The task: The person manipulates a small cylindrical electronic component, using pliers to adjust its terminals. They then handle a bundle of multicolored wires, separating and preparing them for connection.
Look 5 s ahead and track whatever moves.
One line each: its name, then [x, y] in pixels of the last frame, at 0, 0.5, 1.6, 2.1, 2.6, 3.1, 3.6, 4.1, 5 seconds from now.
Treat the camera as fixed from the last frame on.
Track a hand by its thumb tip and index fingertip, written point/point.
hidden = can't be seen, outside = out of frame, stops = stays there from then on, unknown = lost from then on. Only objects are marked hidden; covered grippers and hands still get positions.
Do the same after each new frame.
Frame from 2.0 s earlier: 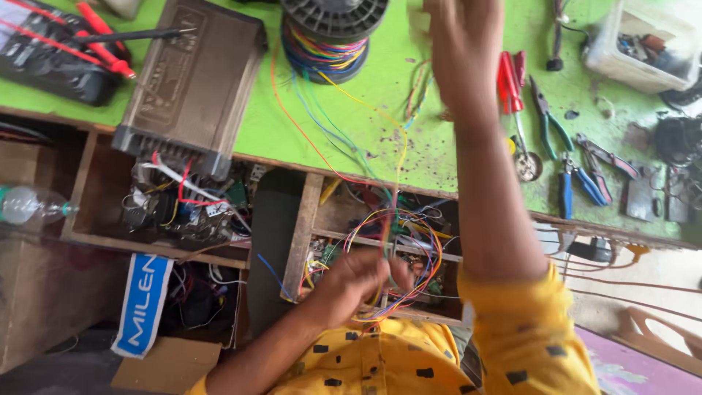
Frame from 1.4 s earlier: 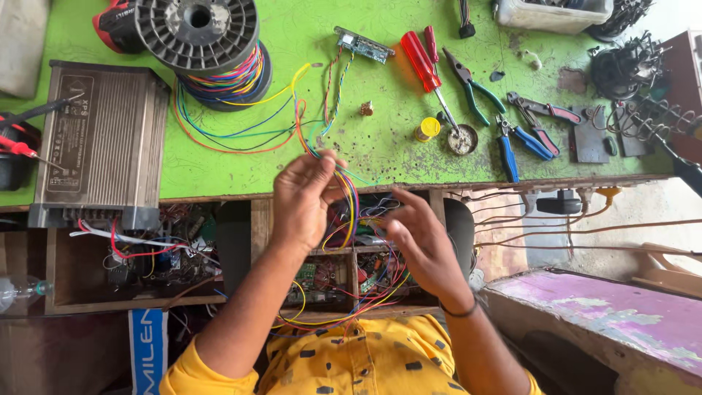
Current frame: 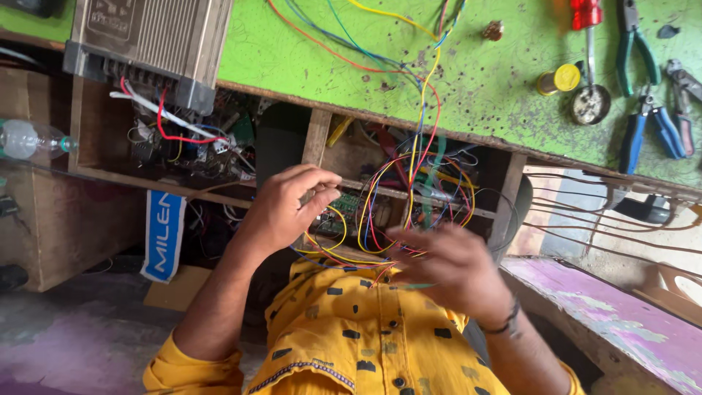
bundle of multicolored wires: [378, 219] [386, 210] [382, 220] [419, 211] [388, 217] [397, 202] [365, 193] [392, 181] [381, 183]
left hand: [336, 196]/[334, 181] [322, 215]/[317, 202] [208, 337]/[279, 248] [401, 254]/[412, 235] [142, 249]/[159, 248] [362, 311]/[336, 292] [307, 213]/[316, 184] [329, 176]/[338, 155] [366, 193]/[371, 183]
right hand: [404, 277]/[399, 250] [420, 248]/[414, 215] [651, 169]/[610, 193] [665, 222]/[648, 216] unknown

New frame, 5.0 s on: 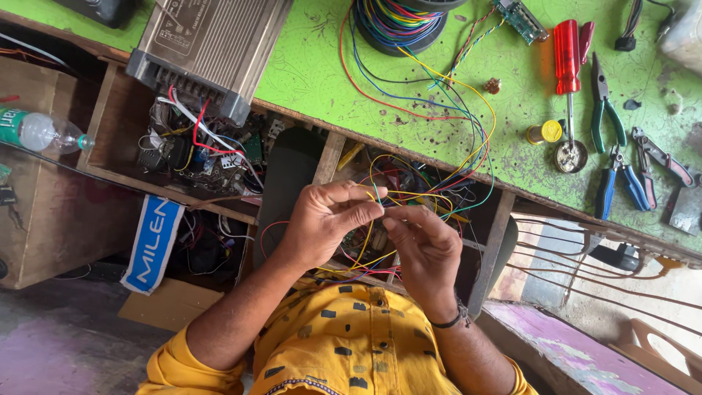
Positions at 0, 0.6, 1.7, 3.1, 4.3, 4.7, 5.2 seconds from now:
bundle of multicolored wires: [389, 203] [365, 197] [428, 210] [431, 220] [423, 213] [392, 211] [431, 202]
pink and black wire stripper: [653, 161] [653, 161] [653, 161] [653, 161] [653, 161] [650, 153] outside
left hand: [376, 211]/[380, 202] [299, 128]/[303, 109] [454, 206]/[459, 215] [437, 230]/[439, 228] [417, 213]/[416, 211] [347, 142]/[345, 136] [464, 176]/[453, 175]
right hand: [389, 221]/[390, 211] [295, 293]/[292, 282] [431, 240]/[431, 240] [455, 225]/[452, 221] [622, 184]/[624, 175] [626, 171]/[657, 148] outside

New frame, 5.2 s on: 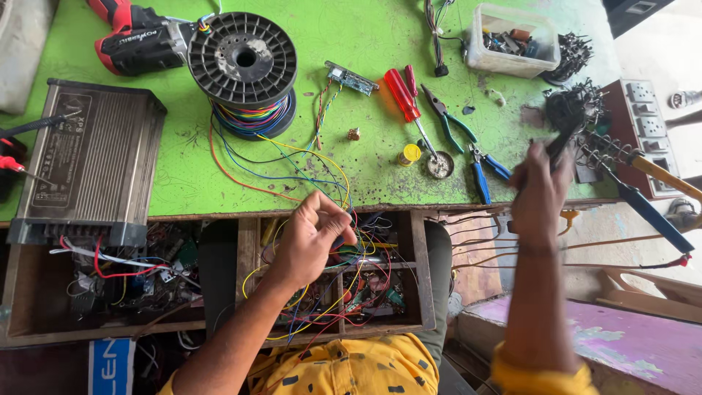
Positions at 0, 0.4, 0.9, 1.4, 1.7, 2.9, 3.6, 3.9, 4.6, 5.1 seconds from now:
pink and black wire stripper: [557, 148] [379, 240] [371, 246] [367, 248] [366, 248] [391, 226] [376, 237] [377, 240] [380, 237] [368, 254]
left hand: [352, 215]/[345, 217] [354, 229]/[351, 225] [353, 232]/[348, 231] [349, 236]/[347, 233] [348, 236]/[345, 233] [350, 237]/[350, 238] [342, 258]/[341, 255] [349, 256]/[347, 259] [344, 244]/[346, 249] [345, 245]/[347, 245]
right hand: [535, 151]/[534, 150] [378, 254]/[382, 219] [372, 258]/[371, 232] [368, 260]/[368, 236] [366, 261]/[366, 234] [372, 242]/[367, 236] [355, 248]/[358, 254] [361, 252]/[357, 253] [358, 247]/[356, 246] [361, 264]/[364, 236]

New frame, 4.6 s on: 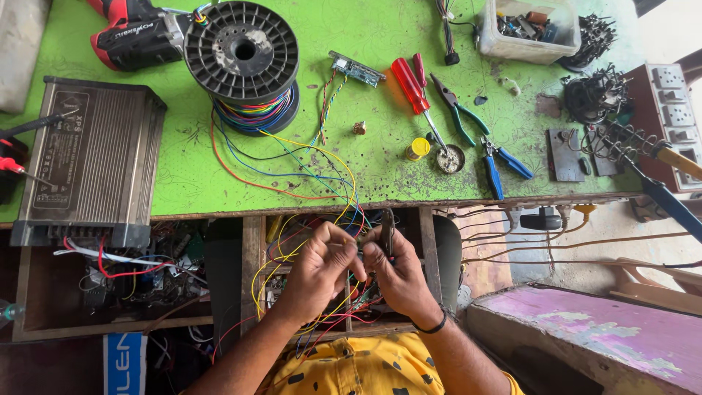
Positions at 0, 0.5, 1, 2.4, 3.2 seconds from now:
pink and black wire stripper: [387, 236] [375, 254] [371, 258] [374, 245] [368, 250]
left hand: [350, 244]/[352, 248] [350, 244]/[353, 244] [350, 244]/[352, 246] [334, 230]/[338, 230] [348, 237]/[349, 240]
right hand: [365, 246]/[362, 245] [367, 264]/[370, 235] [373, 270]/[374, 251] [368, 252]/[369, 227] [363, 259]/[365, 239]

